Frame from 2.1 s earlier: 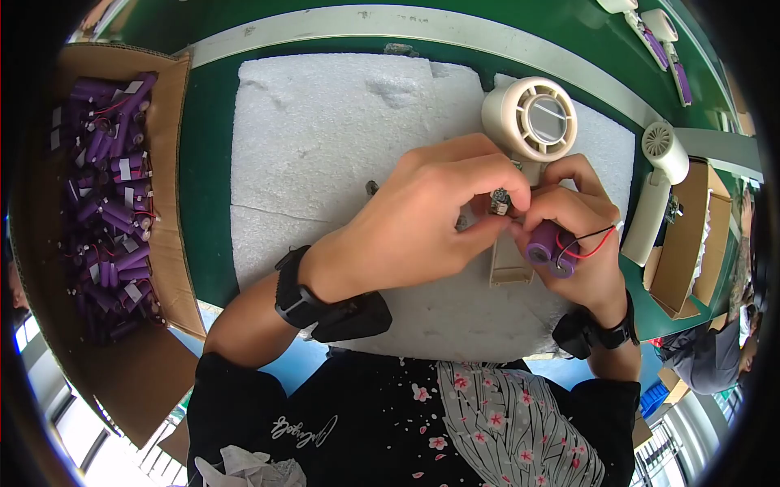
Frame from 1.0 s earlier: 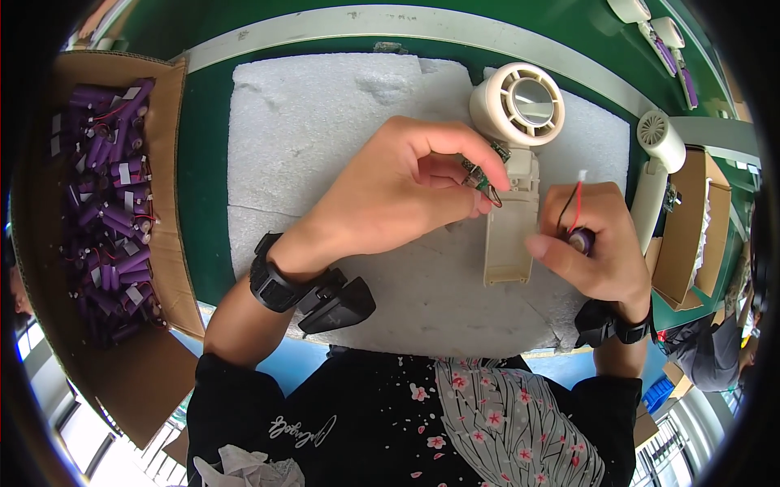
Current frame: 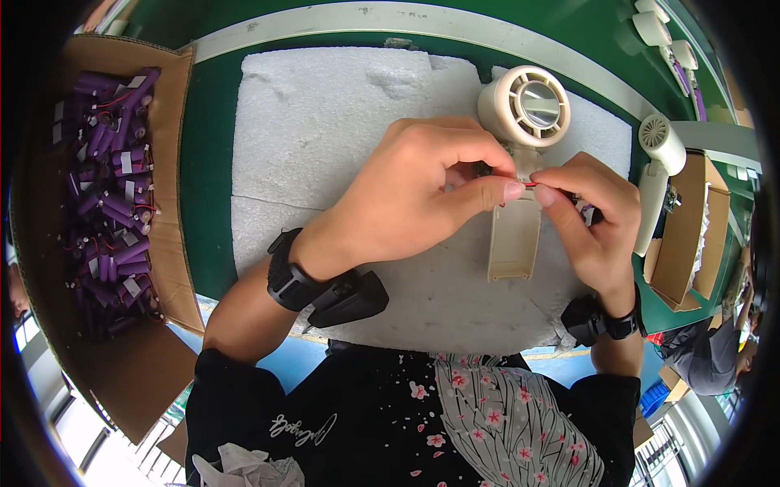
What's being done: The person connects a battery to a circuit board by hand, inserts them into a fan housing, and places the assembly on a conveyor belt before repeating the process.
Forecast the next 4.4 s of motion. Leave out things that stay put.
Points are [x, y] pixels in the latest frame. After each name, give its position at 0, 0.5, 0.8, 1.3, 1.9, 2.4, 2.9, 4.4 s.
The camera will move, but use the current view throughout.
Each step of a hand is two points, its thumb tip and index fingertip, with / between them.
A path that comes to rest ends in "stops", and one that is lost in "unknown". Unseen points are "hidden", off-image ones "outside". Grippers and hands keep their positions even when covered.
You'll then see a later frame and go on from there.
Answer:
small green circuit board: [498, 168] [481, 168] [488, 167] [493, 173] [508, 175] [515, 177] [519, 173] [523, 168]
purple battery pack with wires: [587, 212] [569, 220] [571, 226] [563, 226] [559, 231] [559, 213] [562, 208] [579, 205]
left hand: [507, 195]/[506, 182] [494, 199]/[499, 180] [485, 210]/[507, 171] [478, 207]/[512, 170] [483, 206]/[524, 170] [482, 185]/[527, 161] [481, 183]/[515, 159] [497, 198]/[518, 154]
right hand: [536, 191]/[542, 180] [529, 194]/[531, 186] [524, 202]/[524, 194] [519, 207]/[515, 196] [515, 207]/[516, 197] [513, 196]/[533, 154] [515, 192]/[535, 153] [529, 180]/[536, 156]

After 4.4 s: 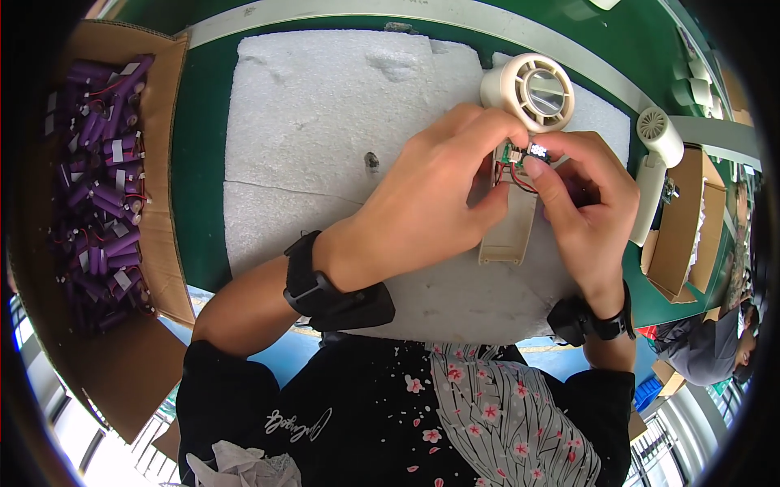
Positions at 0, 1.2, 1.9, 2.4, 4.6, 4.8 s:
cream handheld fan housing: [522, 149] [520, 148] [521, 149] [493, 117] stops
small green circuit board: [524, 155] [517, 170] [525, 181] [496, 135] [498, 136] [501, 142]
purple battery pack with wires: [580, 192] [575, 202] [570, 198] [562, 170] [545, 165] [543, 166]
left hand: [497, 185]/[520, 140] [495, 186]/[507, 159] [493, 182]/[543, 165] [463, 144]/[511, 121] [466, 144]/[515, 121] [467, 150]/[516, 123]
right hand: [530, 167]/[537, 143] [532, 180]/[534, 153] [526, 210]/[540, 166] [570, 179]/[552, 147] [566, 184]/[574, 178] [565, 187]/[573, 178]

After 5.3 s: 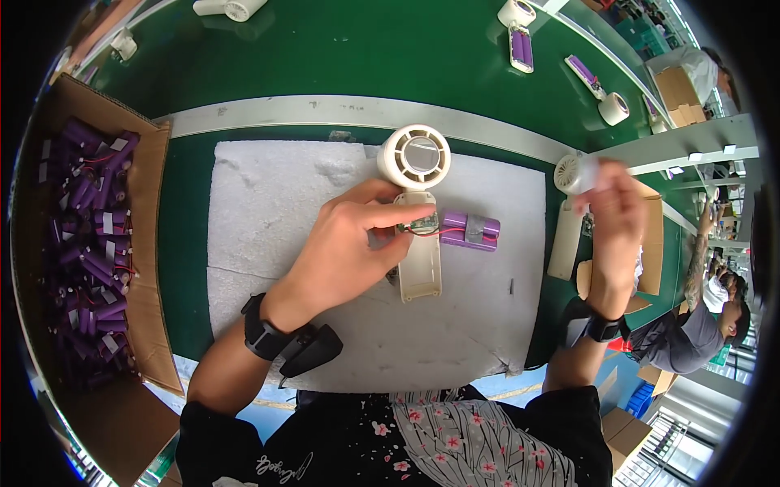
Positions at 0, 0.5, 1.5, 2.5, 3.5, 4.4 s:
cream handheld fan housing: [417, 205] [422, 204] [423, 211] [409, 213] stops
purple battery pack with wires: [469, 231] [470, 232] [480, 278] [431, 275] [426, 268] [424, 270]
left hand: [401, 233]/[434, 206] [401, 233]/[434, 204] [411, 241]/[436, 211] [402, 242]/[438, 214] [421, 257]/[442, 216] [420, 269]/[443, 215]
right hand: [601, 193]/[599, 189] [460, 247]/[455, 207] [497, 330]/[452, 226] [450, 315]/[435, 260] [442, 301]/[448, 271] [434, 303]/[424, 237]

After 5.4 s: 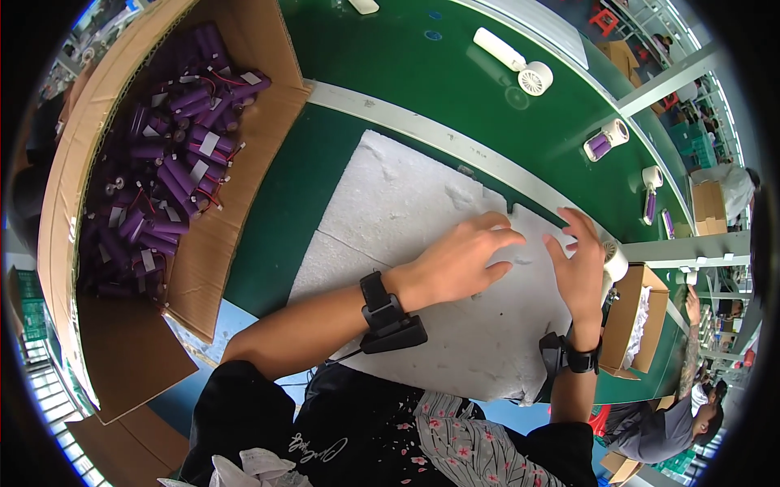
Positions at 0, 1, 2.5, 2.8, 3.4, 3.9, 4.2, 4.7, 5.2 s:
cream handheld fan housing: hidden outside [534, 204] [505, 289] [495, 286] [495, 286] [495, 286] [516, 269] [517, 275]
small green circuit board: hidden hidden [510, 207] [477, 293] [475, 292] [475, 292] [475, 292] [496, 275] [490, 293]
purple battery pack with wires: hidden hidden hidden [202, 143] [241, 148] [466, 253] [562, 306] [549, 301] [527, 322]
left hand: [504, 266]/[519, 238] [525, 264]/[505, 266] [378, 143]/[362, 108] [245, 164]/[230, 133] [260, 133]/[259, 131] [555, 342]/[564, 308] [503, 318]/[521, 285] [505, 302]/[509, 273] [493, 304]/[507, 291]
right hand: [558, 232]/[570, 208] [527, 81]/[536, 65] [543, 259]/[558, 256] [494, 350]/[509, 344] [526, 285]/[533, 296] [544, 299]/[564, 288] [522, 305]/[541, 295] [513, 291]/[538, 279] [500, 306]/[516, 304]

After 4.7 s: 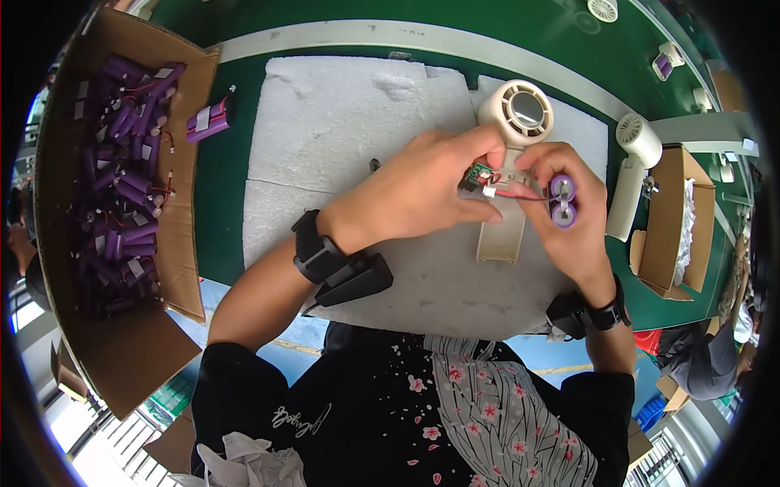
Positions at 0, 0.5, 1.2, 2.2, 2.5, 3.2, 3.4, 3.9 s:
small green circuit board: [479, 175] [479, 200] [498, 184] [481, 179] [476, 178] [485, 175] [489, 175] [494, 181]
purple battery pack with wires: [562, 201] [536, 234] [529, 247] [558, 206] [553, 208] [550, 216] stops
left hand: [499, 209]/[494, 168] [484, 214]/[496, 195] [472, 225]/[502, 217] [483, 208]/[492, 189] [489, 201]/[496, 182] [476, 204]/[498, 161] [477, 201]/[497, 167] [475, 210]/[497, 179]
right hand: [511, 193]/[540, 173] [498, 216]/[514, 210] [501, 230]/[508, 217] [510, 210]/[516, 191] [506, 207]/[509, 189] [507, 214]/[507, 196] stops

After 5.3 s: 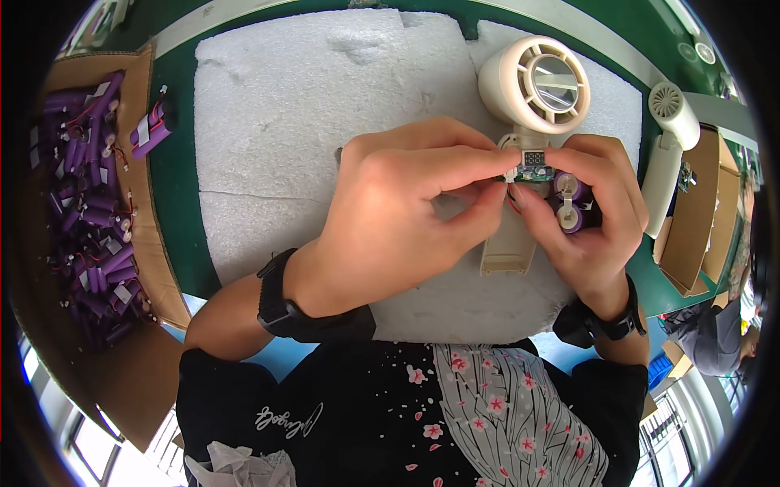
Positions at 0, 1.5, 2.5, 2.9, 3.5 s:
cream handheld fan housing: [526, 144] [525, 151] [523, 148] [524, 152] [504, 127]
small green circuit board: [529, 167] [525, 179] [526, 168] [530, 187] [503, 151]
left hand: [480, 185]/[514, 155] [487, 190]/[524, 154] [488, 175]/[532, 149] [481, 181]/[544, 172] [468, 167]/[516, 143]
right hand: [518, 189]/[549, 150] [533, 195]/[544, 163] [534, 185]/[548, 158] [535, 222]/[548, 174] [567, 192]/[571, 159]

